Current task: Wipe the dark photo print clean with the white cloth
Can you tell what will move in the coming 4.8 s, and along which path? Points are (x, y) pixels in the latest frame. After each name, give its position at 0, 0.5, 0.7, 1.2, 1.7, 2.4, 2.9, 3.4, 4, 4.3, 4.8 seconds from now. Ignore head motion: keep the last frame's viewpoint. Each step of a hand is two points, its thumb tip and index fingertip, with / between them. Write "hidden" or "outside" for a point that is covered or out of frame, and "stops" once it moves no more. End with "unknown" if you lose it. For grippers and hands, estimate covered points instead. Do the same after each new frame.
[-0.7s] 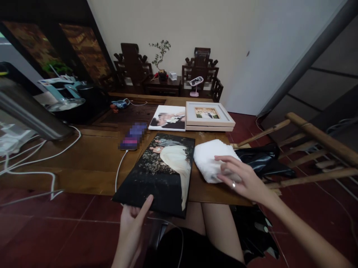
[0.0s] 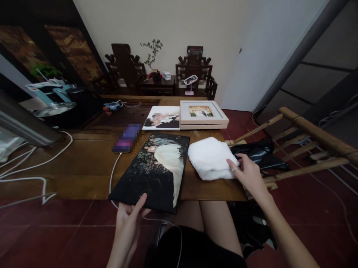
dark wedding photo print: (157, 168) (157, 169) (157, 169) (157, 168) (165, 175) (190, 163) (190, 155) stops
folded white cloth: (213, 159) (215, 160) (216, 160) (217, 159) (247, 151) (212, 153) (213, 153) (217, 148) (218, 143) (215, 139) (214, 150)
left hand: (149, 194)/(138, 184) (147, 194)/(137, 185) (148, 194)/(137, 185) (148, 193)/(138, 185) (148, 192)/(143, 177) (169, 164)/(170, 156) (175, 150)/(166, 144) (177, 151)/(171, 139) (175, 152)/(174, 142) (175, 151)/(174, 142) (170, 149)/(169, 142)
right hand: (230, 160)/(233, 158) (237, 162)/(241, 169) (236, 164)/(241, 163) (212, 176)/(209, 173) (250, 154)/(261, 148) (221, 167)/(209, 164) (212, 166)/(204, 165) (221, 161)/(211, 163) (223, 153)/(211, 150) (218, 146)/(207, 144) (219, 162)/(204, 160)

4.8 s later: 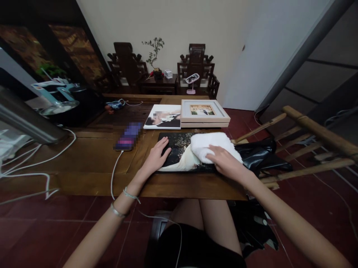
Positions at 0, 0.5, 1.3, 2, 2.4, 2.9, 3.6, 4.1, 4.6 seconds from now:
folded white cloth: (215, 149) (217, 140) (222, 170) (212, 134) (215, 145) (217, 162) (209, 144) (207, 169) (198, 134)
right hand: (220, 162)/(205, 159) (222, 149)/(212, 146) (230, 192)/(213, 190) (216, 141)/(207, 140) (219, 159)/(206, 156) (219, 181)/(206, 179) (210, 158)/(198, 154) (204, 190)/(194, 188) (197, 143)/(188, 140)

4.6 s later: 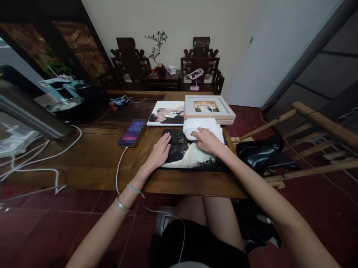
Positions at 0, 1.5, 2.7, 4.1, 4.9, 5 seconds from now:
folded white cloth: (202, 131) (195, 130) (190, 131) (192, 141) (204, 142) (196, 137)
left hand: (170, 144)/(173, 136) (170, 144)/(173, 136) (170, 144)/(173, 135) (165, 138)/(168, 131) (172, 147)/(174, 138) (172, 147)/(174, 138)
right hand: (201, 140)/(192, 137) (194, 136)/(184, 134) (187, 141)/(177, 137) (185, 152)/(177, 148) (204, 153)/(195, 151) (194, 145)/(187, 142)

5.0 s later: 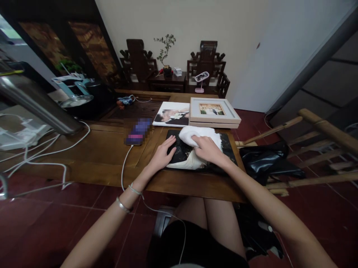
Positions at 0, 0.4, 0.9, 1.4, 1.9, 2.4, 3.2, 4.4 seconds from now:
folded white cloth: (201, 139) (183, 132) (184, 132) (219, 138) (222, 142) (225, 162) (221, 136) (223, 141)
right hand: (199, 147)/(191, 144) (179, 137)/(171, 133) (180, 138)/(173, 135) (223, 149)/(215, 148) (225, 156)/(216, 153) (232, 184)/(217, 179) (225, 145)/(218, 146) (224, 152)/(215, 151)

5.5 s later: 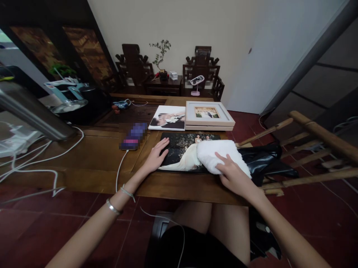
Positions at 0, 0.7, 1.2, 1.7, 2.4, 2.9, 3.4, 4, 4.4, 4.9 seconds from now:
folded white cloth: (222, 158) (222, 155) (224, 170) (214, 138) (220, 159) (214, 138) (221, 161) (215, 158) (204, 136) (206, 161)
right hand: (225, 174)/(215, 172) (225, 170)/(216, 168) (230, 191)/(217, 189) (216, 147)/(207, 146) (225, 177)/(213, 175) (215, 148)/(206, 146) (226, 178)/(213, 177) (218, 175)/(205, 172) (204, 143)/(197, 143) (207, 179)/(192, 173)

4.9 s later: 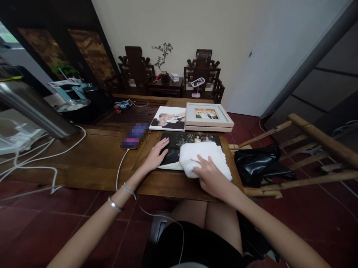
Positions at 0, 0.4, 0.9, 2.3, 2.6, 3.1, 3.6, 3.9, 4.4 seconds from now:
folded white cloth: (204, 161) (203, 159) (200, 144) (198, 161) (198, 164) (188, 136) (193, 168) (195, 152) (180, 156)
left hand: (168, 149)/(171, 141) (168, 149)/(171, 141) (168, 149)/(171, 141) (168, 149)/(172, 141) (168, 149)/(172, 141) (168, 148)/(172, 140) (168, 148)/(172, 141) (168, 148)/(171, 141) (159, 143)/(166, 135)
right hand: (205, 178)/(191, 172) (204, 176)/(191, 171) (197, 155)/(187, 151) (197, 176)/(184, 171) (195, 181)/(182, 176) (184, 143)/(175, 141) (191, 187)/(180, 185) (194, 165)/(184, 161) (174, 173)/(166, 171)

